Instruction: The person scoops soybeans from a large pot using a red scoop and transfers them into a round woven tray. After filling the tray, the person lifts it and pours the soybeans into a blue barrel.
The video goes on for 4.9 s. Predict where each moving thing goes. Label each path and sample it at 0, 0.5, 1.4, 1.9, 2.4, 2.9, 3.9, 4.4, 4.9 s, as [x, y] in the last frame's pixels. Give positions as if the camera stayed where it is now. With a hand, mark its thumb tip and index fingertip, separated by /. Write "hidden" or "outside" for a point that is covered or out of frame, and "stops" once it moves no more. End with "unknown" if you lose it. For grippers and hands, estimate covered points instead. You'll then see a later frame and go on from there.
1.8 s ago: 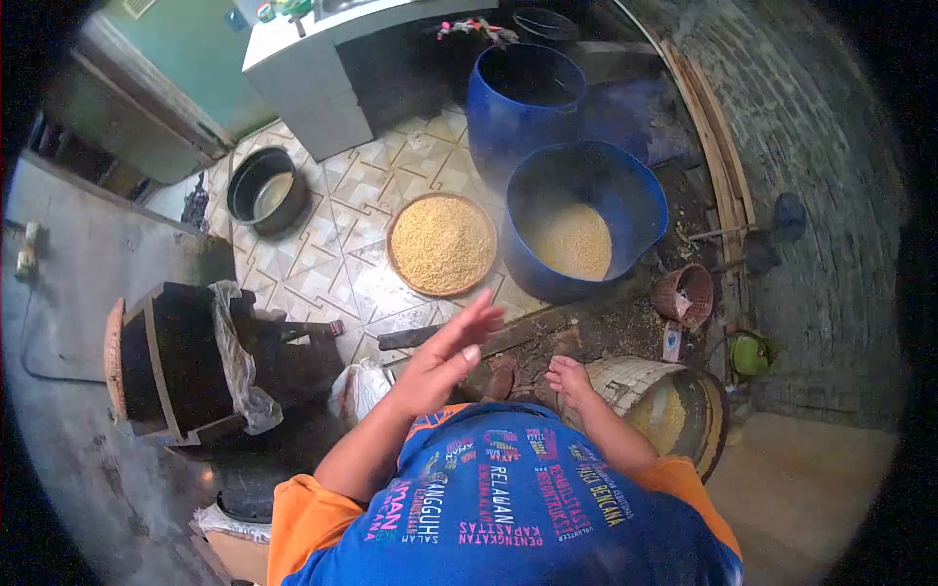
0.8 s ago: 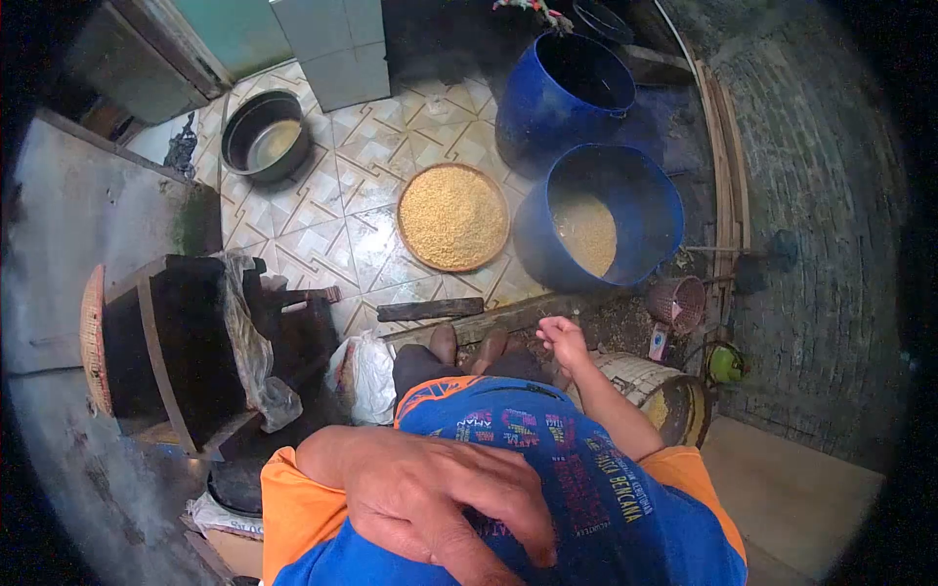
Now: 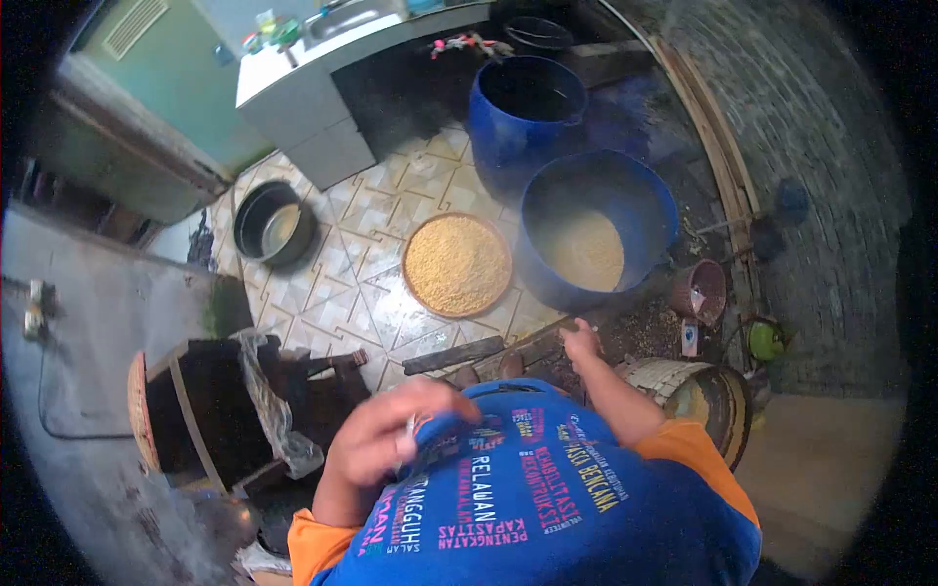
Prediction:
left hand: [410, 439]/[446, 403] [413, 402]/[411, 391] [420, 430]/[417, 423] [417, 431]/[413, 424] [418, 442]/[416, 436] [420, 427]/[419, 418] [437, 409]/[438, 403] [442, 403]/[442, 396] [440, 399]/[439, 393]
right hand: [562, 325]/[577, 313] [582, 301]/[598, 290] [558, 286]/[573, 270] [555, 287]/[564, 273] [557, 290]/[566, 275] [537, 360]/[544, 353] [584, 357]/[590, 352] stops

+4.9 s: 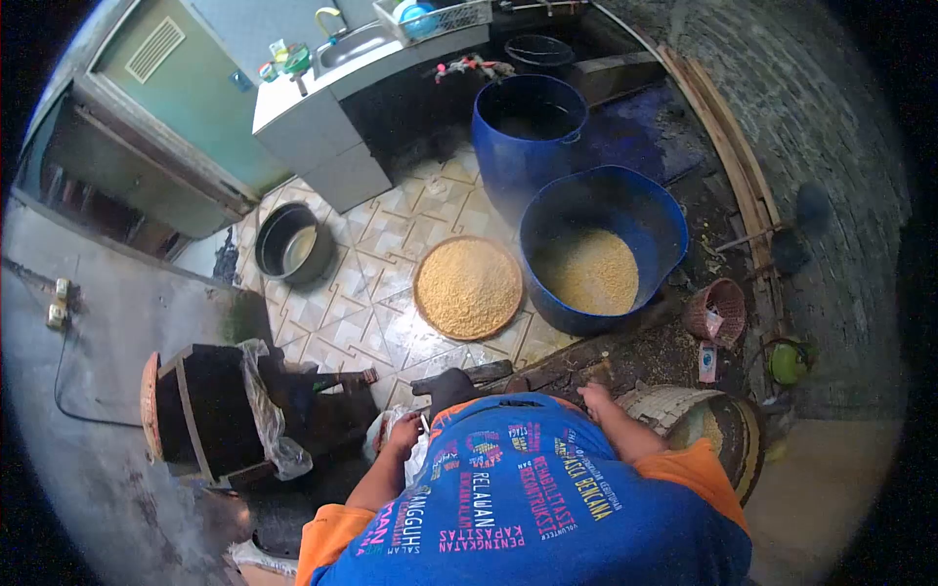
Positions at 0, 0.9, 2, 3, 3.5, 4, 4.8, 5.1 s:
left hand: [421, 417]/[423, 412] [371, 384]/[375, 381] [306, 288]/[309, 292] [313, 170]/[319, 173] [350, 170]/[358, 173] [367, 176]/[374, 178] [396, 161]/[400, 165] [383, 176]/[390, 175]
right hand: [578, 384]/[585, 379] [548, 311]/[556, 309] [414, 207]/[426, 210] [374, 260]/[390, 266] [391, 276]/[397, 273] [401, 278]/[406, 281] [419, 217]/[430, 233] [417, 249]/[425, 259]

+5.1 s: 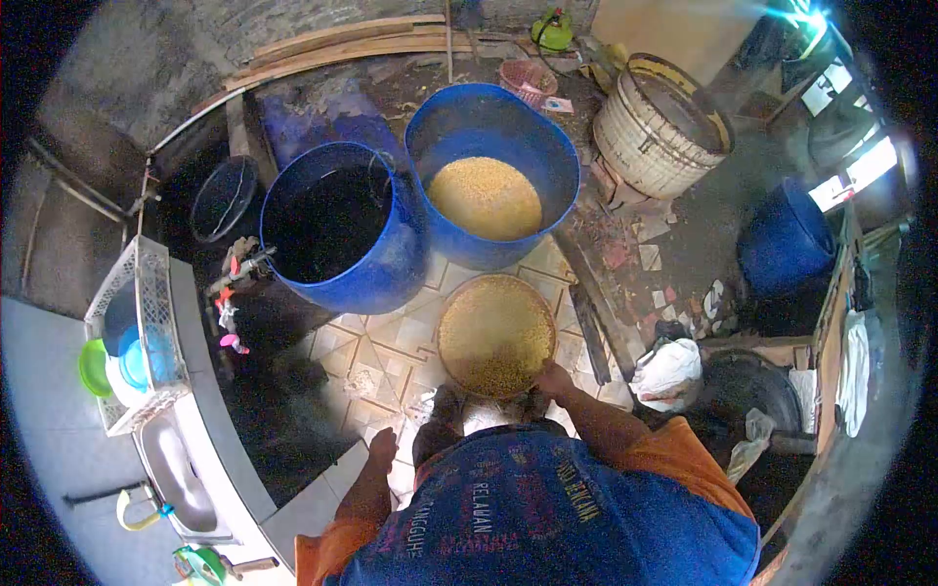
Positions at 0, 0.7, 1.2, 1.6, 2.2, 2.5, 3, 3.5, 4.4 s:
right hand: [535, 368]/[538, 359] [604, 434]/[600, 426] [622, 474]/[613, 472] [618, 485]/[609, 484] [621, 491]/[610, 490] [622, 492]/[609, 491] [635, 495]/[620, 494] [589, 359]/[591, 351] [549, 324]/[557, 316]

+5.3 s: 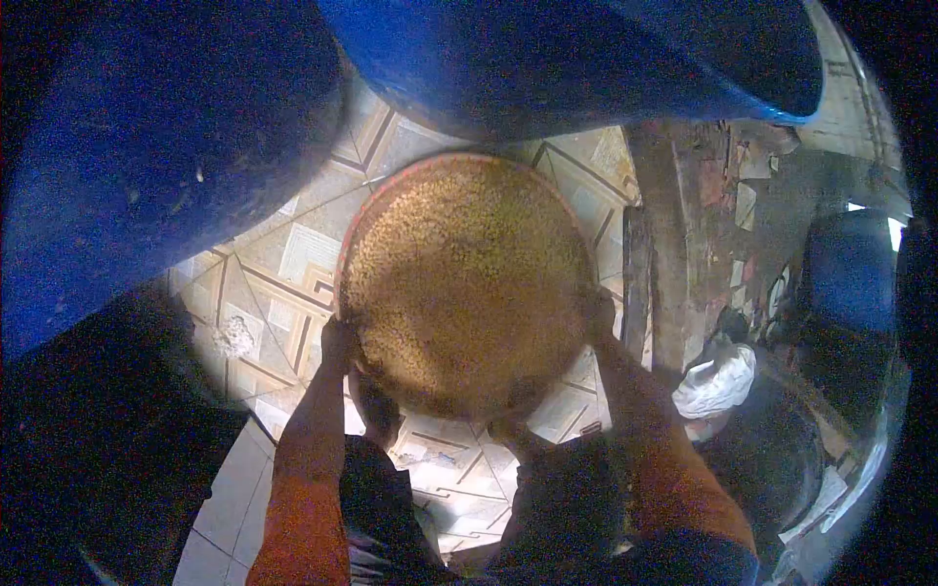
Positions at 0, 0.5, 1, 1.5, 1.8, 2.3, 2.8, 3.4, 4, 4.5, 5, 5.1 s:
round woven tray: [467, 286] [477, 364] [556, 549] outside hidden outside [461, 397] [420, 389] [421, 410] [413, 374] [440, 443] [451, 497]
left hand: [355, 320]/[354, 317] [295, 405]/[301, 398] [219, 554]/[215, 528] unknown
right hand: [596, 285]/[587, 281] [666, 362]/[674, 344] [845, 466]/[823, 443] unknown

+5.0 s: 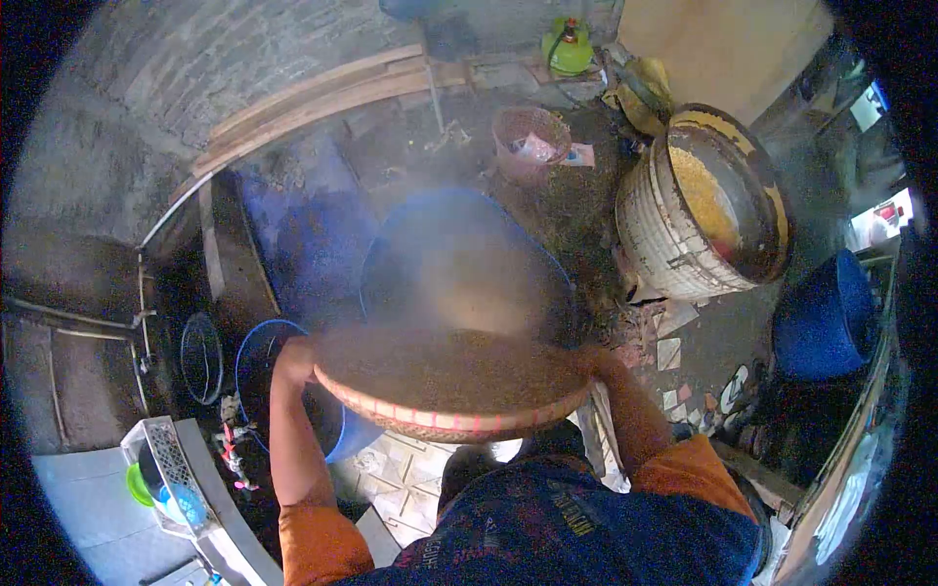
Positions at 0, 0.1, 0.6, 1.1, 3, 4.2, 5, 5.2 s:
round woven tray: [451, 384] [451, 381] [488, 372] [541, 376] [500, 395] stops
left hand: [323, 349]/[322, 344] [320, 352]/[322, 344] [333, 403]/[330, 385] [357, 457]/[363, 437] [388, 545]/[392, 543] [406, 526]/[409, 525] [543, 501]/[530, 490] [526, 488]/[519, 485]
right hand: [571, 362]/[570, 354] [567, 356]/[567, 351] [603, 375]/[604, 365] [644, 430]/[635, 414] [528, 537]/[545, 523] [564, 534]/[570, 534] [663, 486]/[664, 484] [652, 487]/[651, 488]

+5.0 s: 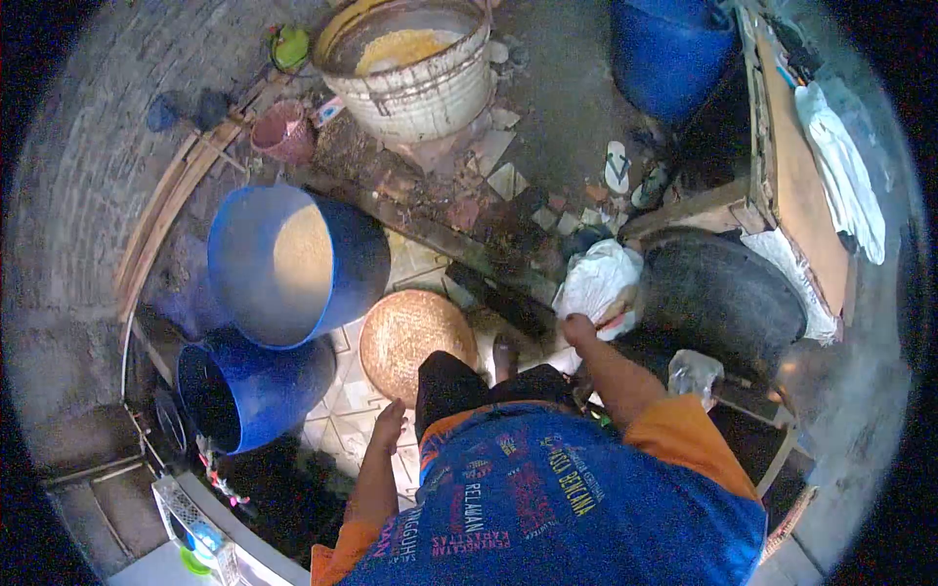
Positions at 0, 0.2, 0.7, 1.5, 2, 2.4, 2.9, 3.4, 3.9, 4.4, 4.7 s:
red plastic scoop: hidden hidden [439, 74] [439, 74] [439, 74] [433, 64] [450, 92] [454, 70] [439, 65] [391, 99] [401, 123]
left hand: [402, 399]/[400, 397] [401, 399]/[404, 401] [388, 254]/[389, 256] [343, 191]/[351, 199] [388, 146]/[395, 161] [377, 186]/[388, 200] [411, 161]/[419, 177] [410, 110]/[414, 131] [427, 122]/[435, 129] [451, 142]/[454, 145] [427, 114]/[431, 123]
right hand: [561, 325]/[565, 322] [561, 334]/[566, 336] [578, 210]/[586, 219] [447, 23]/[454, 27] [428, 13]/[433, 14] [412, 28]/[421, 30] [434, 72]/[445, 74] [426, 51]/[429, 50] [403, 65]/[404, 65] [384, 83]/[382, 85] [393, 97]/[392, 98]

